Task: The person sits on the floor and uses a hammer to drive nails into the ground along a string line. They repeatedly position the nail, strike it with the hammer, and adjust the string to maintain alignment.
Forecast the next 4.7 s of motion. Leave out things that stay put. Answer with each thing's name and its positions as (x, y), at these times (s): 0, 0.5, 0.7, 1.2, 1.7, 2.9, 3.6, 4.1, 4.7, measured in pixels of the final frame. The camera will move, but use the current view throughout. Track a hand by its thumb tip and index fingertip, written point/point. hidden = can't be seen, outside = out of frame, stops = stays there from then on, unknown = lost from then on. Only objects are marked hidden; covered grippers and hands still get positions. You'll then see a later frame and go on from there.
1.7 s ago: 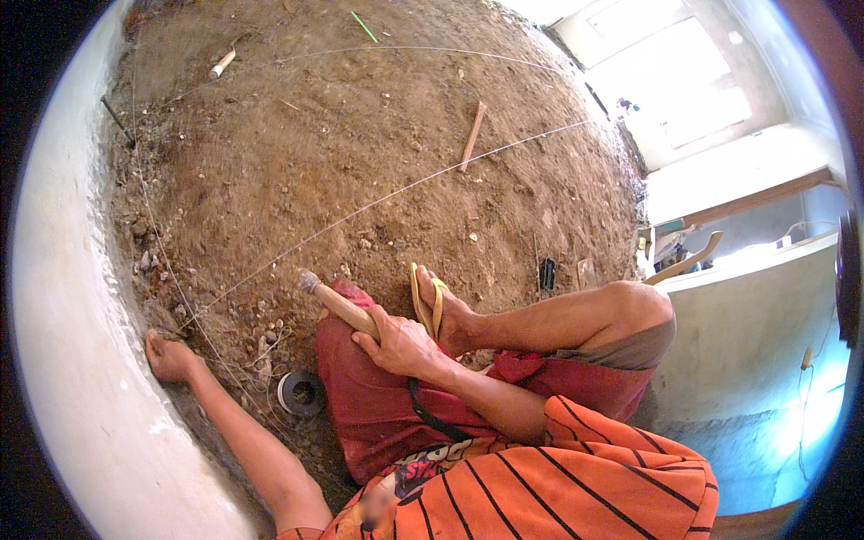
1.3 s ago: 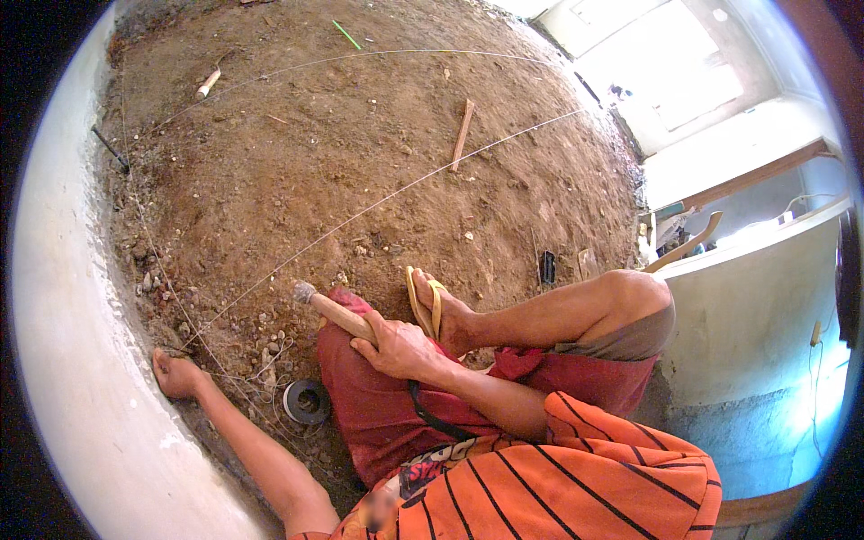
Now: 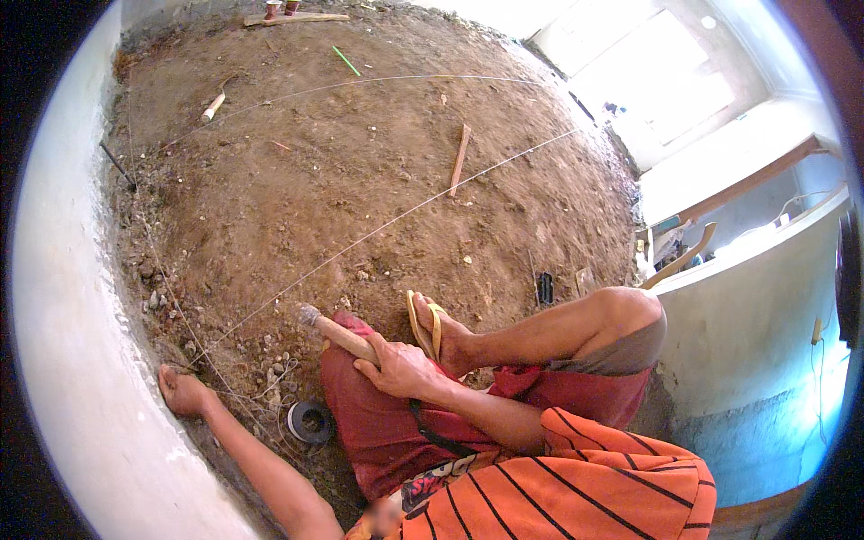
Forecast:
wooden-handled hammer: (351, 342) (352, 342) (352, 343) (355, 342) (344, 369) (226, 387) (187, 352) (405, 407) (417, 423)
white string line: (248, 319) (248, 318) (249, 317) (250, 317) (241, 327) (228, 337) (257, 312) stops
left hand: (164, 370)/(163, 367) (162, 368)/(162, 367) (162, 367)/(161, 367) (163, 367)/(163, 367) (165, 363)/(167, 364) (169, 335)/(172, 328) (164, 337)/(164, 334) (166, 337)/(166, 328) (164, 334)/(164, 326)
right hand: (361, 364)/(373, 343) (360, 363)/(372, 343) (359, 363)/(372, 343) (362, 363)/(374, 343) (367, 381)/(376, 356) (286, 347)/(253, 331) (260, 326)/(239, 307) (429, 412)/(419, 390) (428, 430)/(415, 412)

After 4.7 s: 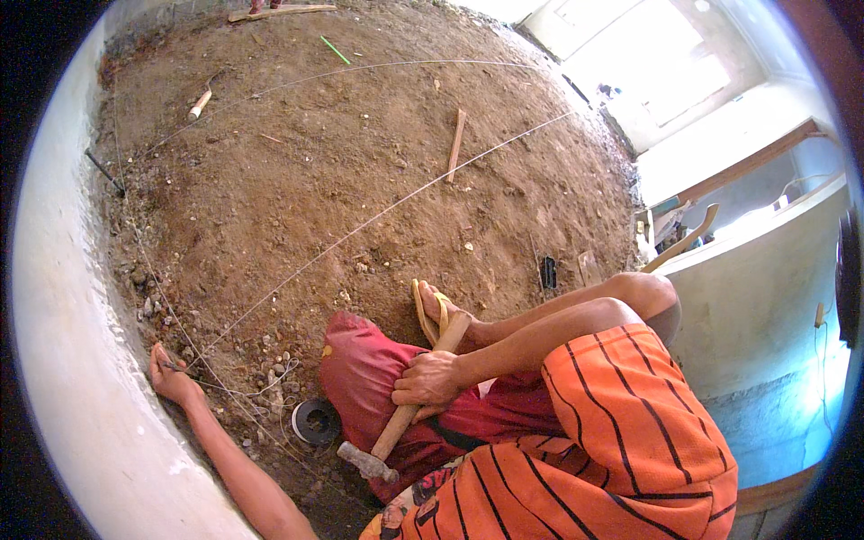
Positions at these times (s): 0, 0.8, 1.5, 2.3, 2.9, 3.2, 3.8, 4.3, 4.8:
wooden-handled hammer: (406, 410) (405, 412) (406, 411) (397, 414) (394, 400) (395, 293) (411, 308) stops
white string line: (240, 320) (240, 320) (238, 326) (230, 335) (221, 336) (219, 339) (217, 340) (202, 357) (198, 372)
left hand: (156, 350)/(155, 342) (157, 349)/(156, 344) (157, 355)/(156, 351) (168, 348)/(171, 345) (169, 340)/(171, 336) (168, 342)/(171, 338) (172, 335)/(173, 331) (175, 340)/(173, 342) (197, 370)/(190, 366)
right hand: (421, 416)/(406, 399) (419, 420)/(407, 400) (422, 418)/(405, 400) (417, 411)/(415, 382) (445, 382)/(416, 364) (437, 291)/(420, 281) (176, 338)/(171, 339) (183, 358)/(181, 358) (187, 354)/(183, 349)

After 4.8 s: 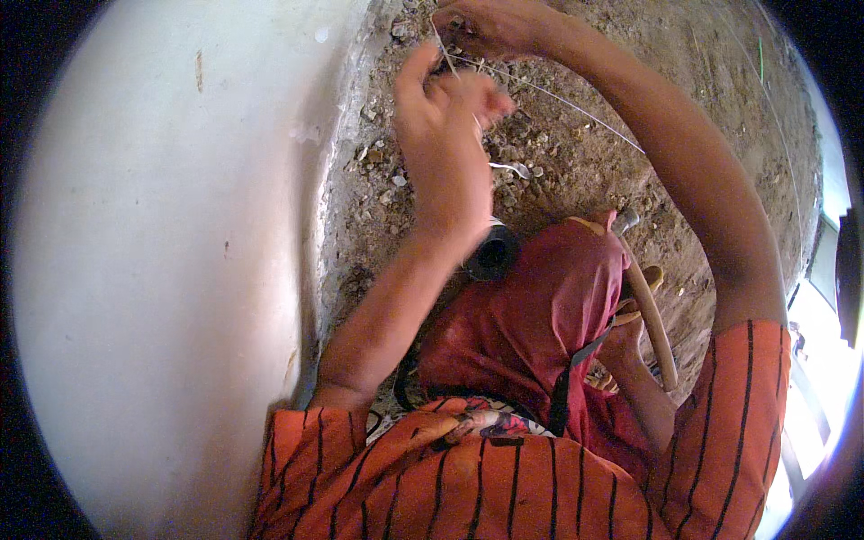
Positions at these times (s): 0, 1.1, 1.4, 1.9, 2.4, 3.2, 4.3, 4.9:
white string line: (454, 70) (474, 80) (475, 82) (475, 83) (476, 81) (475, 84) stops
left hand: (478, 73)/(461, 57) (459, 71)/(463, 77) (454, 66)/(455, 71) (449, 66)/(450, 71) (450, 67)/(453, 71) (455, 69)/(457, 73) (449, 83)/(455, 79) (430, 61)/(429, 70)
right hand: (457, 42)/(459, 34) (436, 49)/(427, 35) (427, 47)/(424, 37) (421, 42)/(422, 32) (418, 41)/(420, 31) stops

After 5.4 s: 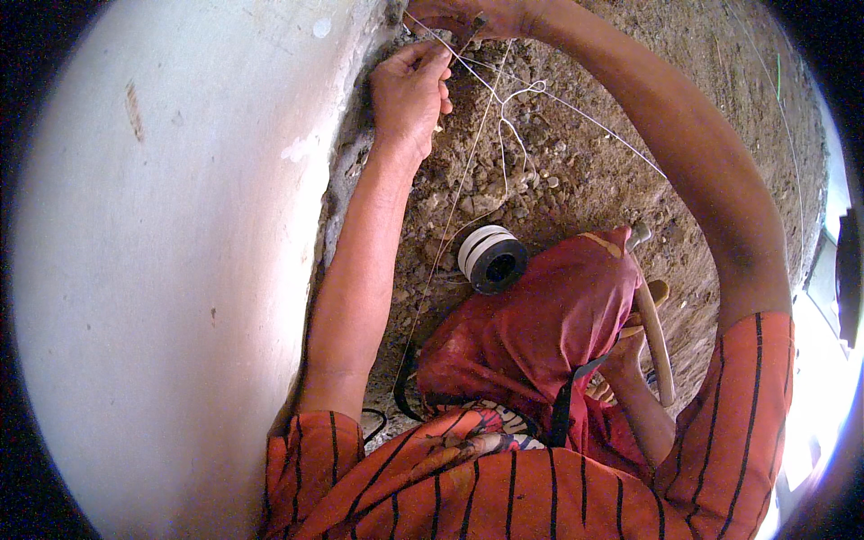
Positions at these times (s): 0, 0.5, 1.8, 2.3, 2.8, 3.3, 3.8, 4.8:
white string line: (490, 89) (487, 89) (492, 87) (493, 86) (559, 105) (483, 161) (478, 104) (485, 67)
left hand: (446, 55)/(444, 58) (437, 55)/(436, 65) (452, 49)/(448, 38) (462, 54)/(452, 43) (460, 56)/(452, 44) (450, 54)/(443, 41) (454, 50)/(450, 44) (459, 53)/(452, 39)
right hand: (434, 27)/(439, 16) (428, 25)/(435, 16) (472, 15)/(466, 6) (489, 3)/outside (704, 97)/(665, 92) (566, 342)/(554, 315) (512, 138)/(495, 98) (504, 83)/(505, 83)

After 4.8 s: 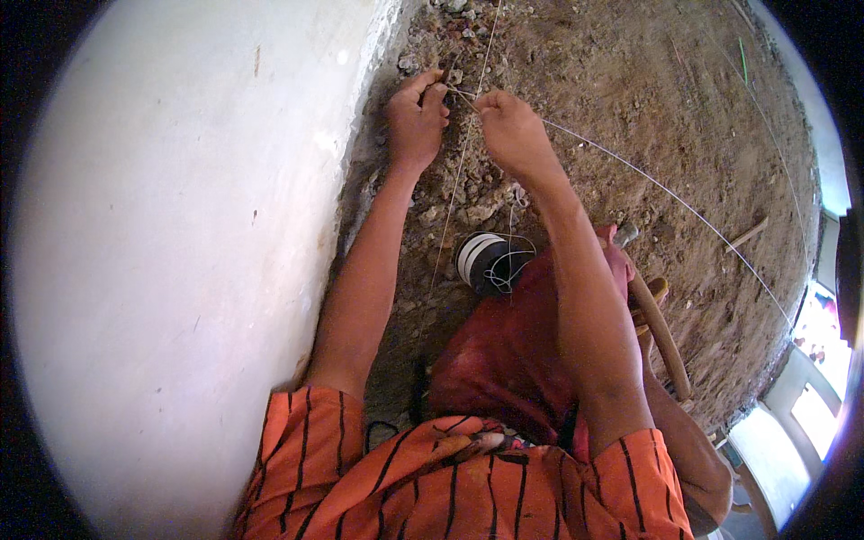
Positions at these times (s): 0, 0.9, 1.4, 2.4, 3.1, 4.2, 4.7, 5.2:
white string line: (467, 96) (484, 97) (479, 97) (467, 108) (467, 94) (529, 130) (481, 116) (572, 148)
left hand: (445, 86)/(439, 76) (458, 95)/(457, 98) (453, 90)/(452, 109) (442, 88)/(427, 77) (434, 86)/(426, 85) (426, 106)/(423, 96) (412, 84)/(415, 86) (395, 91)/(396, 90)
right hand: (483, 106)/(486, 108) (493, 102)/(490, 112) (494, 108)/(485, 104) (487, 132)/(479, 128) (440, 44)/(427, 33) (396, 129)/(403, 120) (520, 138)/(524, 141) (374, 124)/(390, 119)

